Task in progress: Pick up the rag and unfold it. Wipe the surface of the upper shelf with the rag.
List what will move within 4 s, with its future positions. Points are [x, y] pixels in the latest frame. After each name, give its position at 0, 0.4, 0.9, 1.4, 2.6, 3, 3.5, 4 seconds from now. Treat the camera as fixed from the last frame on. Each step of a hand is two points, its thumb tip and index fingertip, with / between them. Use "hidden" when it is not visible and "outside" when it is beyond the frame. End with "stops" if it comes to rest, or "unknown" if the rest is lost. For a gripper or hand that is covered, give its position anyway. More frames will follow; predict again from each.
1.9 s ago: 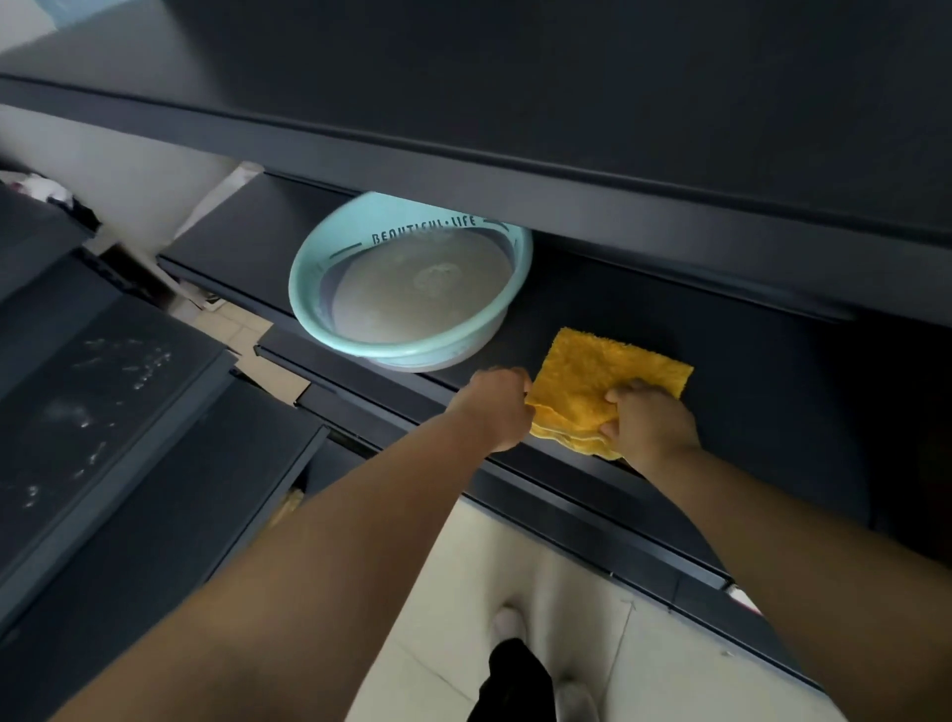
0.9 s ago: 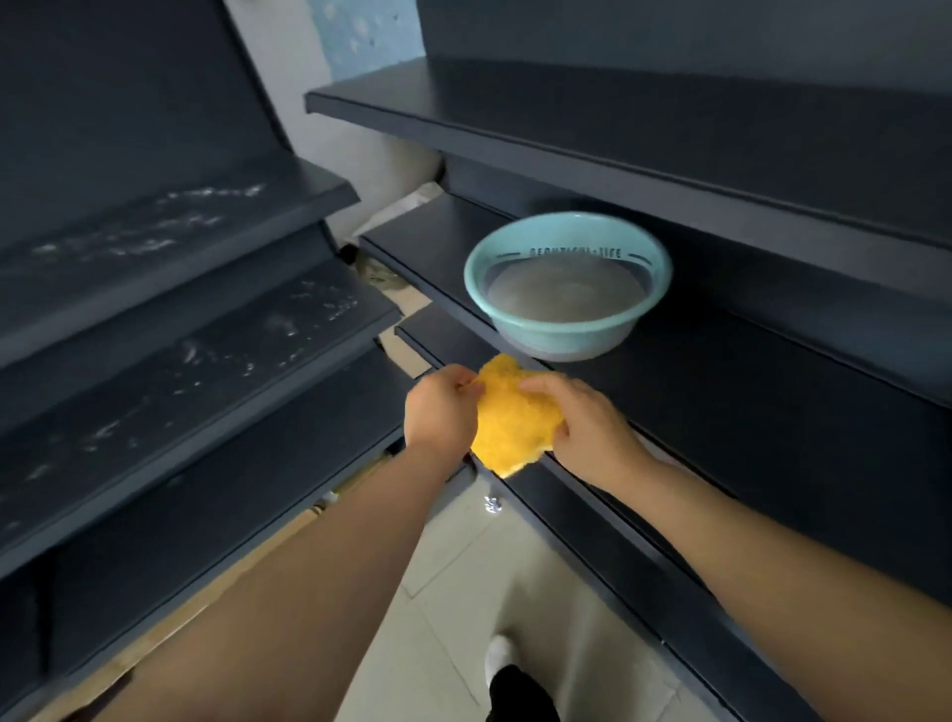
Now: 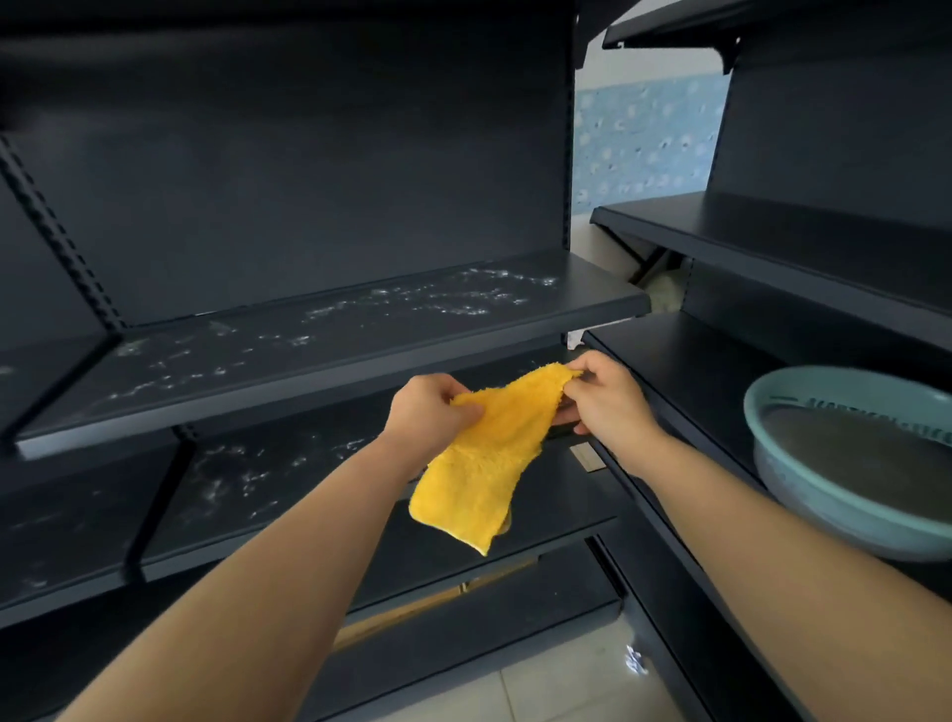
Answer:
yellow rag: [488, 454] [475, 377] [538, 279] [540, 295] [555, 274] [537, 267] [477, 278] [449, 282]
left hand: [481, 404]/[472, 399] [463, 287]/[453, 288] [504, 219]/[509, 193] [512, 262]/[512, 242] [570, 271]/[580, 264] [550, 262]/[555, 253] [491, 264]/[480, 272] [459, 276]/[449, 277]
right hand: [569, 382]/[555, 378] [555, 298]/[549, 290] [577, 243]/[571, 215] [591, 261]/[591, 243] [615, 278]/[601, 275] [591, 276]/[574, 271] [549, 277]/[531, 275] [552, 278]/[540, 276]

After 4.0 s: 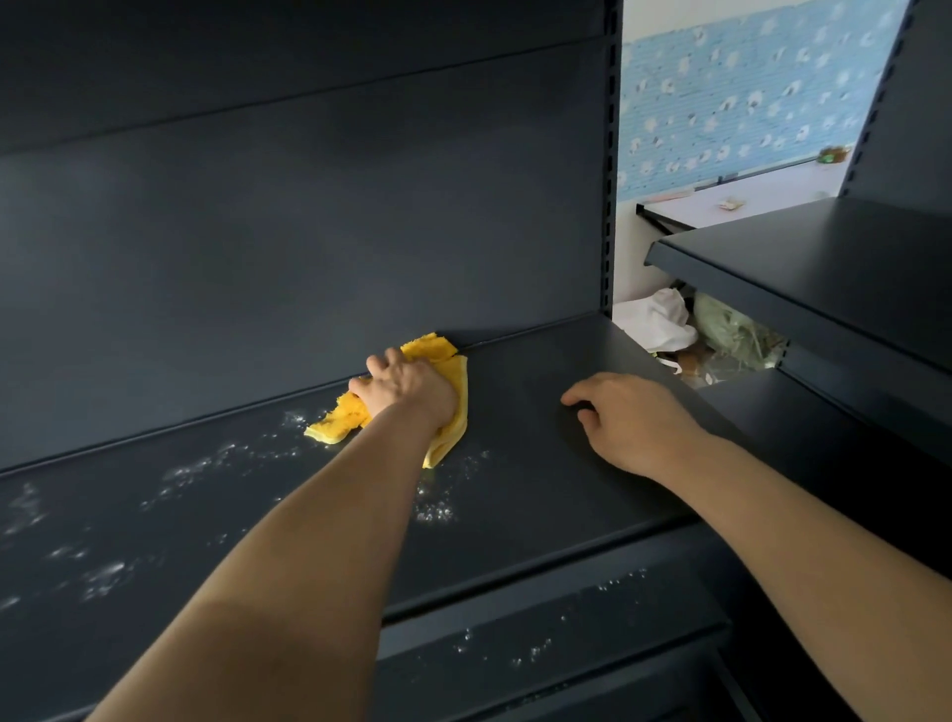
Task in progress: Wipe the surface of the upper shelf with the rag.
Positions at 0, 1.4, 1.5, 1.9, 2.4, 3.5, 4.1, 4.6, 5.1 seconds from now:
yellow rag: [405, 397] [301, 443] [312, 446] [438, 442] [494, 473] [151, 561] [223, 522] [303, 436] [227, 446]
left hand: [423, 385]/[412, 377] [332, 416]/[316, 410] [344, 417]/[328, 410] [478, 415]/[456, 404] [544, 451]/[522, 427] outside [10, 585]/[37, 552] [89, 496]/[119, 468] outside/[29, 497]
right hand: [581, 408]/[559, 394] [543, 418]/[524, 411] [557, 420]/[533, 415] [646, 439]/[614, 427] [636, 463]/[593, 445] [29, 637]/[169, 518] [193, 545]/[237, 494] [268, 448]/[310, 401] [194, 460]/[222, 412]

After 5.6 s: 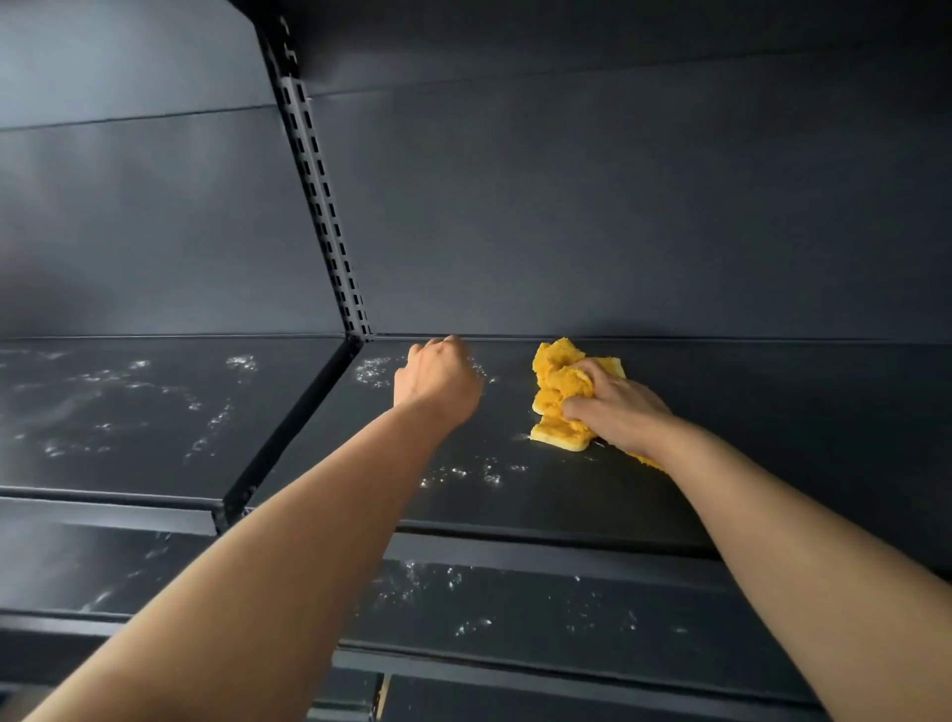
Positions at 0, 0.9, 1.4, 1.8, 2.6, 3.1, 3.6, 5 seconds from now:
yellow rag: [577, 397] [511, 443] [484, 443] [317, 455] [505, 456] [504, 400] [435, 355] [346, 471]
left hand: [455, 372]/[460, 353] [460, 389]/[466, 366] [527, 439]/[532, 424] [348, 442]/[350, 430] [552, 447]/[555, 407] [536, 394]/[541, 371] [450, 352]/[453, 343] [379, 479]/[365, 450]
right hand: [561, 400]/[565, 372] [549, 409]/[543, 391] [596, 466]/[577, 433] [542, 474]/[519, 450] [638, 468]/[608, 427] [611, 442]/[579, 406] [507, 407]/[519, 388] [553, 482]/[543, 462]

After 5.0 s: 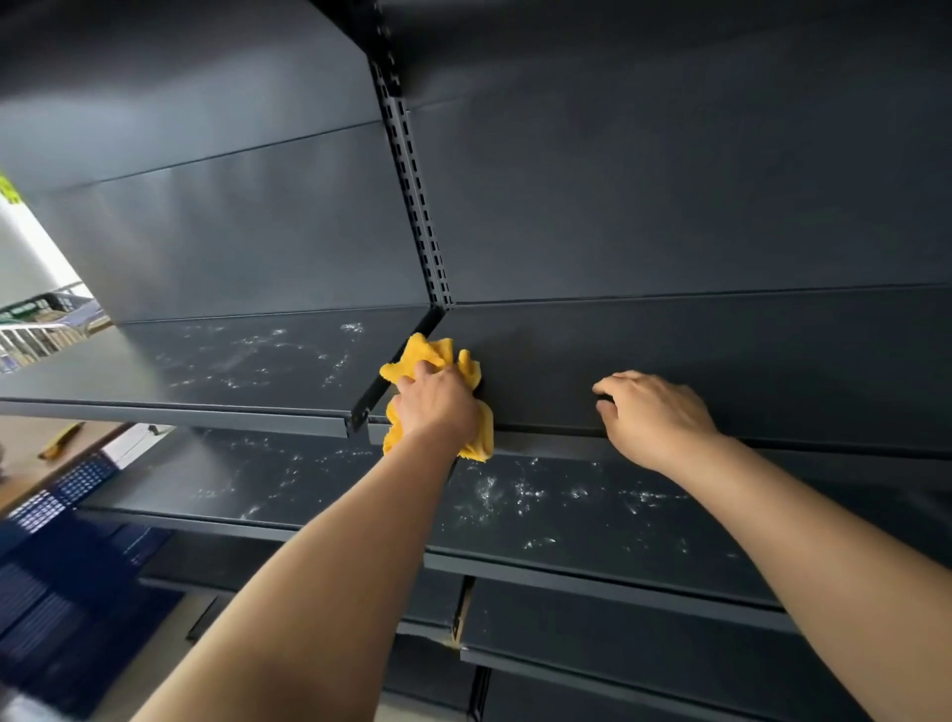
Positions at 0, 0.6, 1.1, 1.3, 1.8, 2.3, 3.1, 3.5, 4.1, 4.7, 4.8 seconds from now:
yellow rag: [437, 395] [594, 404] [513, 346] [557, 367] [532, 371] [474, 340] [546, 311] [667, 314] [642, 341] [439, 366] [436, 368]
left hand: [462, 400]/[451, 381] [634, 399]/[633, 369] [551, 336]/[575, 312] [547, 326]/[560, 307] [548, 371]/[547, 335] [482, 334]/[479, 315] [563, 308]/[566, 295] [685, 315]/[693, 296] [663, 338]/[666, 321] [449, 363]/[458, 345] [444, 369]/[452, 351]
right hand: [601, 393]/[594, 384] [721, 410]/[694, 376] [701, 402]/[673, 363] [713, 402]/[684, 370] [649, 402]/[625, 371] [566, 364]/[558, 351] [633, 345]/[623, 337] [756, 363]/[738, 353] [707, 378]/[682, 367] [561, 395]/[537, 379] [564, 399]/[540, 381]

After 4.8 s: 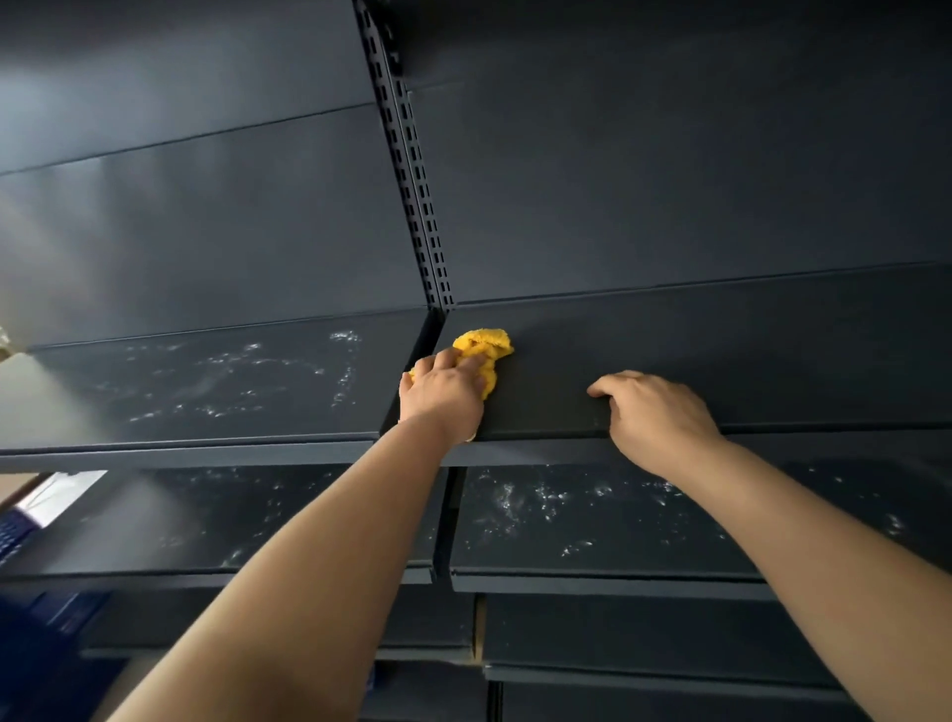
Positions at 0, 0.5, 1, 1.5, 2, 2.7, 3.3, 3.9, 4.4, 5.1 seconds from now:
yellow rag: [466, 374] [561, 385] [733, 370] [901, 369] [755, 346] [726, 297] [745, 347] [531, 392] [387, 389] [387, 340]
left hand: [477, 374]/[478, 353] [584, 405]/[586, 366] [768, 389]/[760, 350] [947, 378]/[946, 350] [782, 351]/[760, 323] [752, 298]/[749, 280] [782, 360]/[771, 331] [532, 401]/[548, 371] [377, 399]/[402, 369] [390, 349]/[405, 319]
right hand: [625, 397]/[590, 379] [731, 400]/[710, 389] outside/[906, 377] outside outside [910, 348]/[886, 338] [859, 395]/[820, 369] [632, 424]/[609, 404] [439, 400]/[429, 389] [417, 375]/[411, 368]

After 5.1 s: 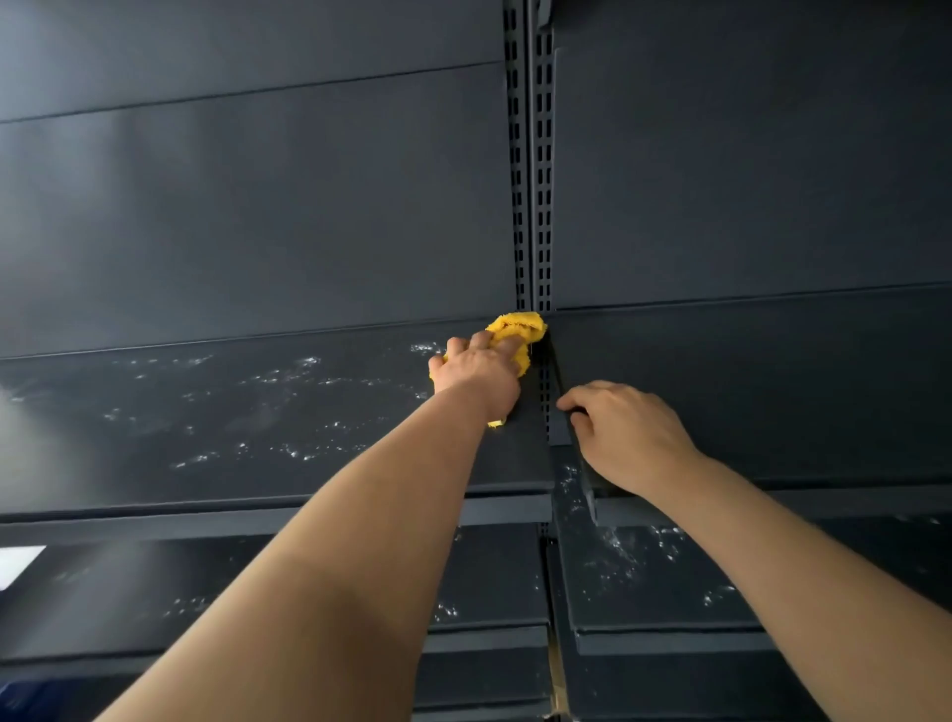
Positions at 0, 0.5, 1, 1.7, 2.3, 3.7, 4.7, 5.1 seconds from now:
yellow rag: [497, 357] [467, 341] [337, 352] [284, 373] [430, 388] [287, 413] [488, 446] [346, 454]
left hand: [504, 369]/[516, 331] [472, 354]/[479, 316] [343, 363]/[350, 328] [289, 394]/[309, 353] [435, 419]/[459, 365] [290, 440]/[319, 394] [481, 417]/[510, 407] [258, 413]/[286, 387]
right hand: [578, 405]/[556, 395] [521, 388]/[506, 376] [437, 393]/[422, 380] [465, 393]/[447, 383] [559, 438]/[526, 406] [520, 474]/[493, 434] [597, 479]/[568, 420] [405, 428]/[402, 409]

